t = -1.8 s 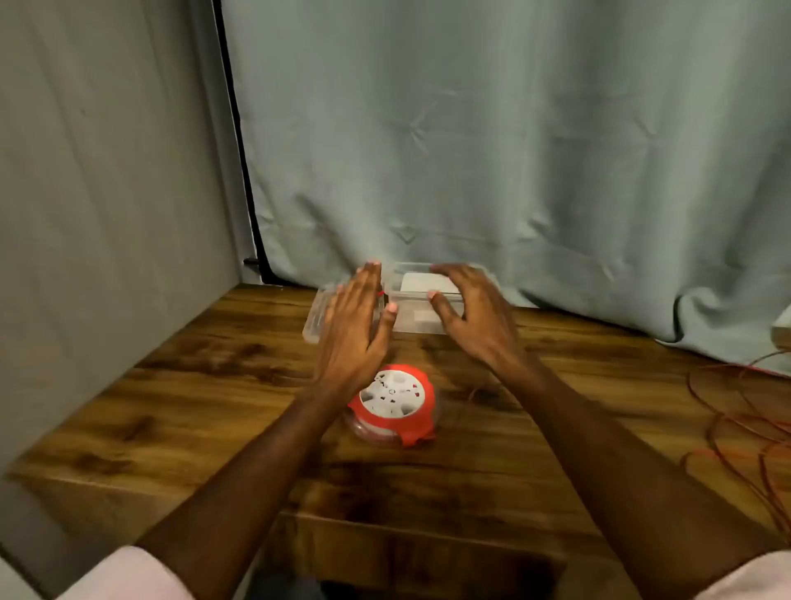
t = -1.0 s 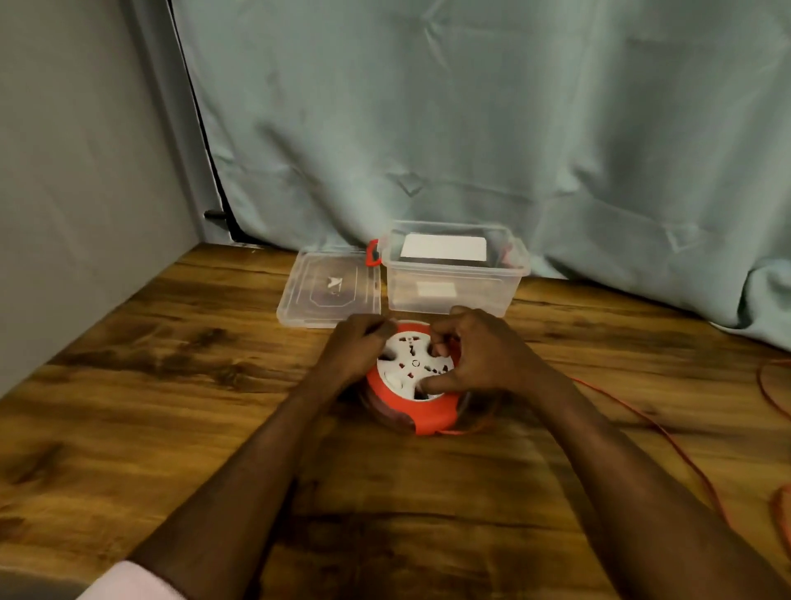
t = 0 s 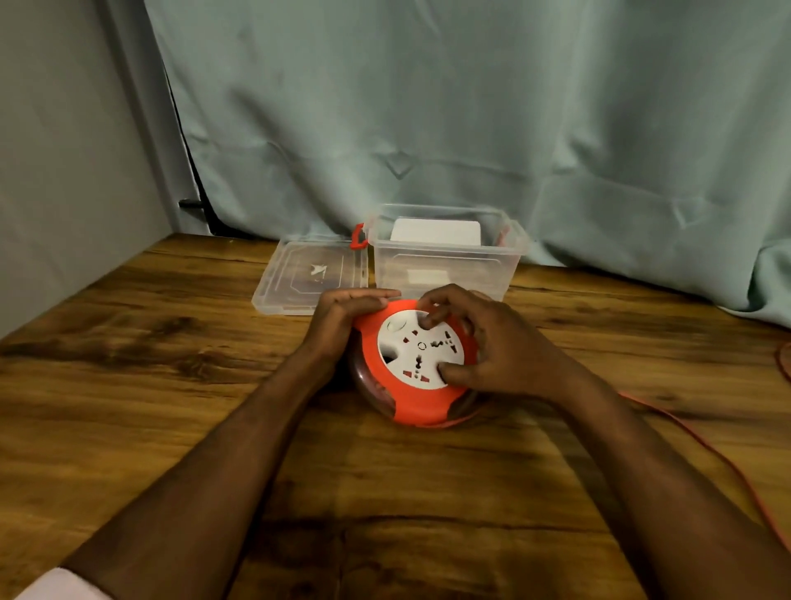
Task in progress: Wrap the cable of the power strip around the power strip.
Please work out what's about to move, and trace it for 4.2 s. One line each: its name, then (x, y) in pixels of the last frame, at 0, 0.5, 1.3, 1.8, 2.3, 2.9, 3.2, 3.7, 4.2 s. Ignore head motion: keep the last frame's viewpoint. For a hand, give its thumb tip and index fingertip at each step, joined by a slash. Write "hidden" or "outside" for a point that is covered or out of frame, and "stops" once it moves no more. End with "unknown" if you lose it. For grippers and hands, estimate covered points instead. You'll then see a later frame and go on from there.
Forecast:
right hand: (435, 370)/(421, 305) (395, 352)/(451, 358) (435, 372)/(444, 310) (389, 346)/(445, 359) (439, 370)/(424, 307) (430, 385)/(434, 326) (401, 371)/(450, 351) (440, 372)/(423, 323) (432, 384)/(431, 320)

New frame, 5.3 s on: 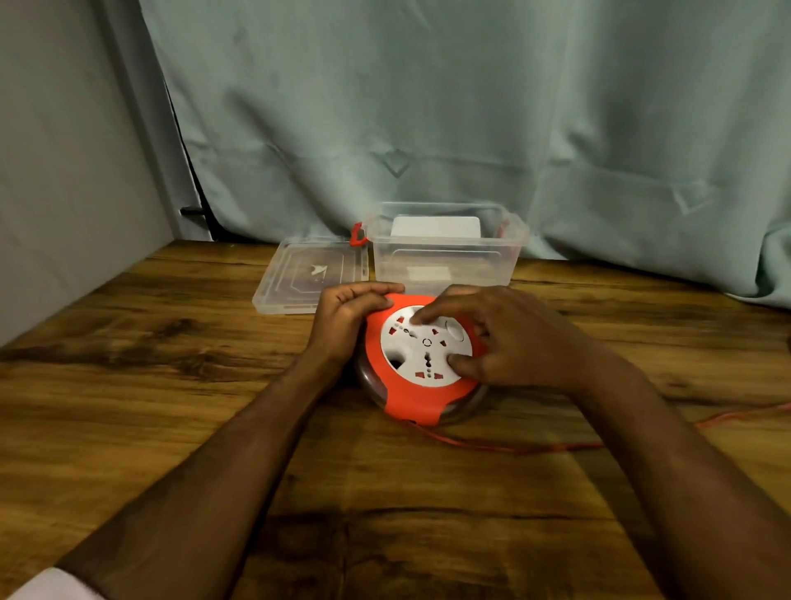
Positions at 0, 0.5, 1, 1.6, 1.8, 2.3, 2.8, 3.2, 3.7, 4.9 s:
right hand: (445, 362)/(416, 313) (399, 363)/(461, 359) (451, 365)/(410, 290) (414, 372)/(435, 325) (399, 361)/(440, 342) (440, 357)/(415, 295) (443, 371)/(417, 274) (417, 375)/(436, 320) (425, 338)/(427, 320) (401, 344)/(432, 340)

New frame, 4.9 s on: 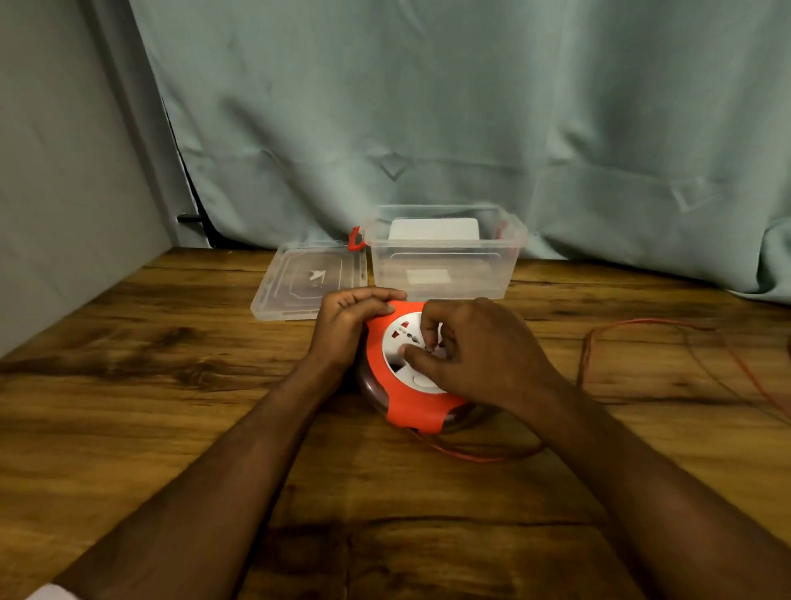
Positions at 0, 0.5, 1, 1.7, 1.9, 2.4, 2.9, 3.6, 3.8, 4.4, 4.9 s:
right hand: (400, 350)/(432, 345) (441, 375)/(422, 294) (405, 364)/(441, 340) (394, 344)/(428, 332) (425, 353)/(421, 306) (438, 377)/(432, 299) (397, 353)/(436, 354) (444, 378)/(424, 295) (420, 382)/(436, 324) (442, 369)/(414, 330) (440, 382)/(429, 318)

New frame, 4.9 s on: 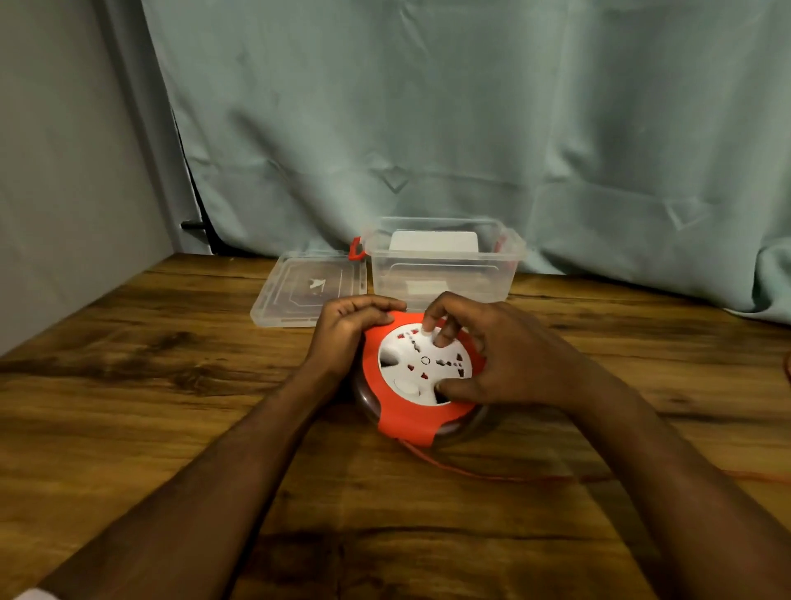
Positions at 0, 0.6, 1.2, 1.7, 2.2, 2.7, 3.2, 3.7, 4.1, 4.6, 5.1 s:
right hand: (438, 390)/(428, 327) (441, 369)/(417, 326) (424, 395)/(437, 322) (427, 362)/(432, 349) (427, 396)/(438, 329) (426, 358)/(412, 323) (437, 396)/(429, 295) (400, 368)/(460, 377) (455, 385)/(427, 330) (408, 391)/(462, 366) (454, 378)/(439, 341)

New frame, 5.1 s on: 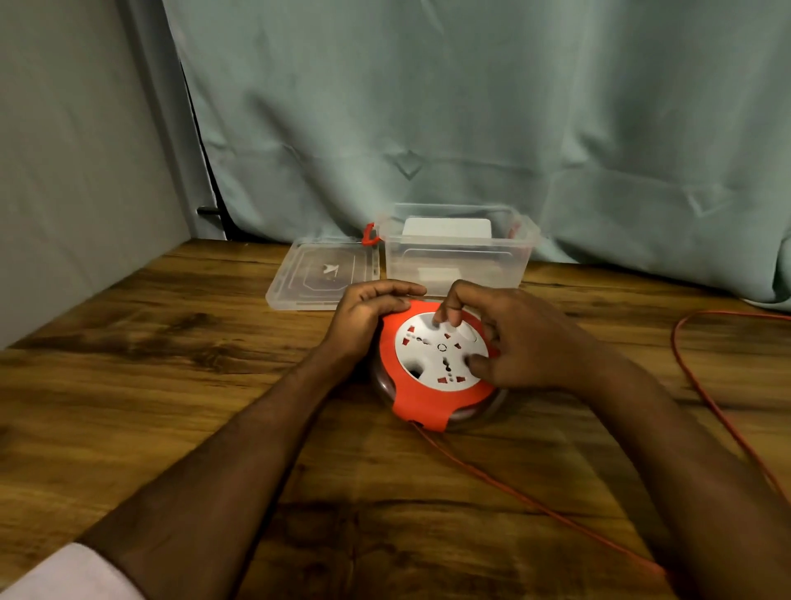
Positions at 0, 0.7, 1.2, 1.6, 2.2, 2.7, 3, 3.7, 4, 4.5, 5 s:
right hand: (467, 361)/(453, 323) (427, 376)/(490, 354) (469, 364)/(448, 324) (447, 377)/(450, 299) (412, 358)/(470, 355) (464, 366)/(435, 306) (453, 375)/(446, 296) (436, 341)/(443, 332) (464, 366)/(435, 298) (426, 376)/(462, 348) (464, 359)/(441, 318)

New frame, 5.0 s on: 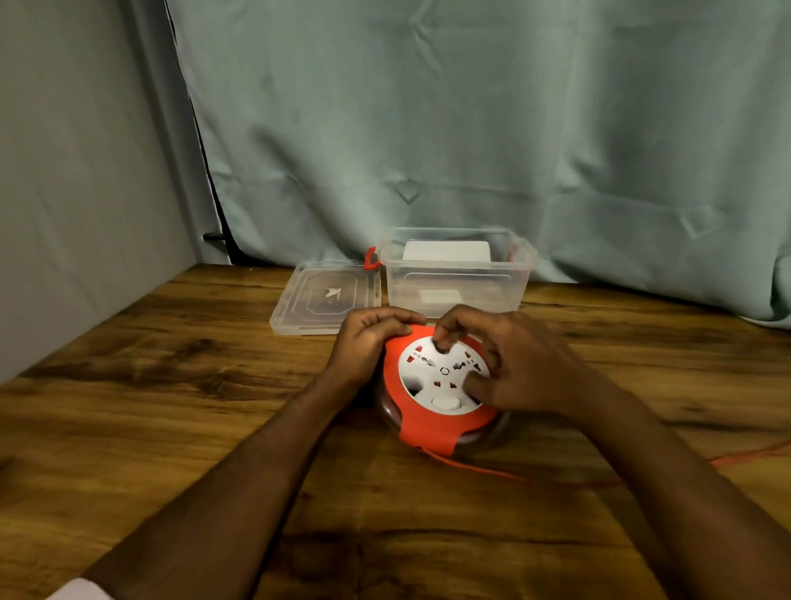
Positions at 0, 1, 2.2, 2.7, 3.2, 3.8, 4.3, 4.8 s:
right hand: (466, 384)/(442, 343) (415, 383)/(471, 383) (415, 389)/(468, 383) (468, 392)/(431, 336) (448, 411)/(448, 328) (420, 388)/(478, 378) (428, 368)/(442, 364) (457, 402)/(447, 330)

